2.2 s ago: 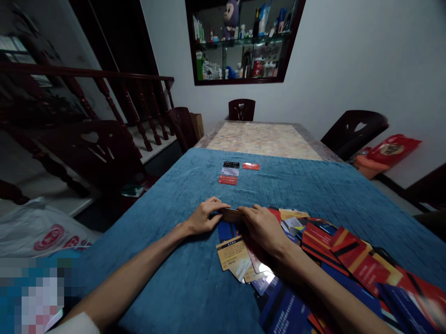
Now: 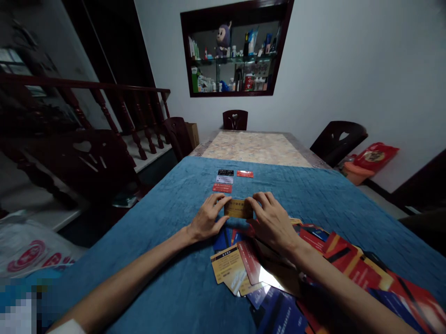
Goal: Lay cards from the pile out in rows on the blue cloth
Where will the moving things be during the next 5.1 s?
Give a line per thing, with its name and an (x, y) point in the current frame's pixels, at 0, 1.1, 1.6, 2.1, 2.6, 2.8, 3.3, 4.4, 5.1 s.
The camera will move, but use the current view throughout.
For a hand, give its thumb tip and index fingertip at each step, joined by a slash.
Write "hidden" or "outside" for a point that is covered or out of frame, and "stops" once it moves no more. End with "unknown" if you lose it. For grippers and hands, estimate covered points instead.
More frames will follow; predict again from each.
yellow card with black stripe: (238, 209) (245, 180) stops
left hand: (227, 216)/(233, 198) (240, 185)/(242, 179) (240, 184)/(240, 182) (240, 185)/(241, 183) (239, 183)/(240, 184) (240, 183)/(241, 184) (245, 190)/(248, 185) (256, 222)/(258, 215) (259, 224)/(258, 216)
right hand: (250, 214)/(246, 205) (253, 187)/(251, 180) (251, 186)/(251, 182) (251, 185)/(251, 182) (252, 185)/(251, 182) (254, 186)/(252, 180) (258, 191)/(254, 185) (264, 223)/(261, 215) (267, 208)/(269, 207)

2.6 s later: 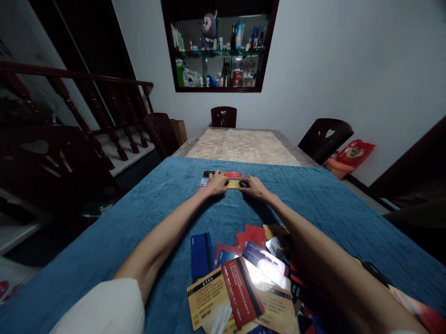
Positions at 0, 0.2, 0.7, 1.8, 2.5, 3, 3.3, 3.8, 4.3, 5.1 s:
red card with gold emblem: (255, 235) (255, 235) (255, 235) (255, 235) (253, 226) (249, 223) (244, 225) (245, 223) (245, 223) (249, 214)
left hand: (226, 187)/(228, 189) (227, 187)/(229, 188) (232, 195)/(235, 190) (244, 236)/(247, 226) (248, 238)/(246, 228) (244, 236)/(242, 223) (240, 229)/(241, 221) (230, 219)/(235, 219) (229, 218)/(235, 218) (232, 215)/(240, 213)
right hand: (240, 189)/(239, 185) (242, 190)/(240, 183) (246, 196)/(242, 190) (254, 235)/(250, 225) (257, 217)/(259, 215) (252, 216)/(254, 209) (253, 222)/(249, 217) (257, 223)/(252, 224) (256, 224)/(251, 225) (256, 218)/(251, 216)

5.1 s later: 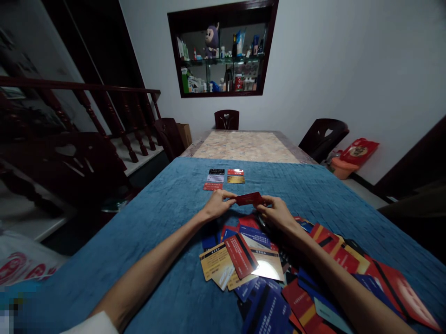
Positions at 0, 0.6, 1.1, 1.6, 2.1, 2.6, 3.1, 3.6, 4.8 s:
red card with gold emblem: (248, 199) (250, 196) (248, 207) (244, 205) (242, 203) (241, 200) (239, 192) (237, 187) (236, 188)
left hand: (235, 202)/(242, 201) (237, 203)/(241, 199) (237, 201)/(241, 199) (234, 200)/(239, 199) (232, 198)/(236, 198) (232, 201)/(236, 191) (231, 197)/(236, 186) (230, 191)/(231, 186) (231, 191)/(230, 191)
right hand: (255, 205)/(251, 204) (257, 197)/(257, 199) (254, 200)/(250, 202) (250, 206)/(248, 199) (254, 208)/(247, 196) (253, 205)/(248, 194) (247, 199)/(244, 187) (243, 193)/(241, 185) (242, 193)/(242, 190)

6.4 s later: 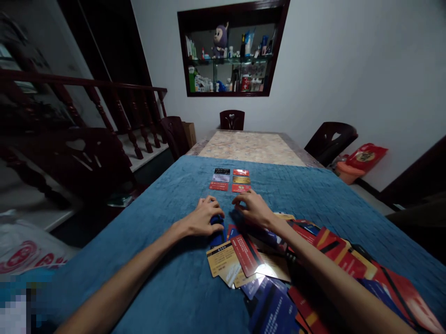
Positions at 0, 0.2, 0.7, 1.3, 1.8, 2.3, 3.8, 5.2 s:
blue card with black stripe: (217, 232) (219, 232) (216, 229) (220, 224) (222, 223) (217, 215) (214, 212) (216, 197)
left hand: (223, 228)/(224, 221) (220, 237)/(219, 225) (213, 229)/(212, 223) (225, 235)/(218, 221) (217, 234)/(216, 223) (206, 216)/(211, 220) (203, 207)/(213, 202) (210, 202)/(216, 194)
right hand: (237, 207)/(232, 206) (230, 214)/(222, 213) (222, 225)/(214, 216) (229, 222)/(218, 216) (231, 224)/(217, 217) (224, 216)/(219, 215) (227, 218)/(221, 203) (222, 205)/(222, 195)

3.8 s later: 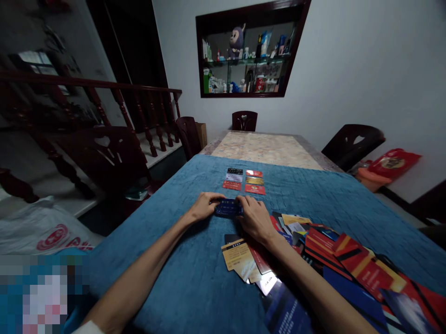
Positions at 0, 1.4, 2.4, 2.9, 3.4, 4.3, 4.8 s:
blue card with black stripe: (229, 209) (230, 195) stops
red card with black stripe and white text: (261, 258) (261, 258) (261, 258) (261, 258) (261, 258) (250, 238) (249, 236)
left hand: (218, 203)/(227, 200) (223, 200)/(229, 192) (223, 198)/(225, 196) (223, 199)/(226, 191) (261, 251)/(259, 242) (250, 253)/(246, 242) (244, 249)/(244, 245)
right hand: (241, 216)/(235, 200) (235, 203)/(235, 193) (235, 202)/(236, 196) (239, 200)/(238, 189) (259, 219)/(249, 220) (263, 242)/(259, 241) (263, 245)/(253, 240)

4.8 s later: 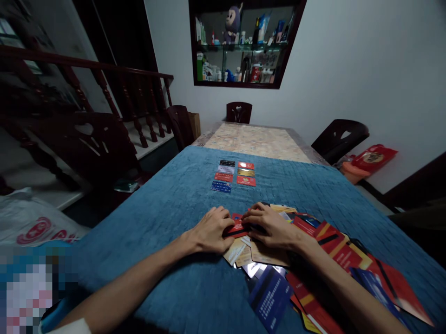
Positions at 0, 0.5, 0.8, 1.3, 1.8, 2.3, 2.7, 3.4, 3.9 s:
red card with black stripe and white text: (237, 225) (236, 218) (238, 215) (237, 213) (235, 211) (236, 210) (236, 206) (228, 183) (224, 176)
left hand: (232, 238)/(232, 234) (229, 220)/(234, 225) (228, 210)/(231, 216) (225, 211)/(232, 210) (222, 211)/(235, 206) (221, 209)/(235, 203) (225, 209)/(232, 196) (219, 187)/(224, 177) (217, 177)/(221, 174)
right hand: (250, 233)/(241, 229) (247, 219)/(239, 220) (250, 213)/(242, 215) (251, 212)/(242, 208) (250, 214)/(239, 206) (247, 214)/(241, 202) (249, 211)/(242, 198) (234, 189)/(234, 178) (231, 180)/(230, 175)

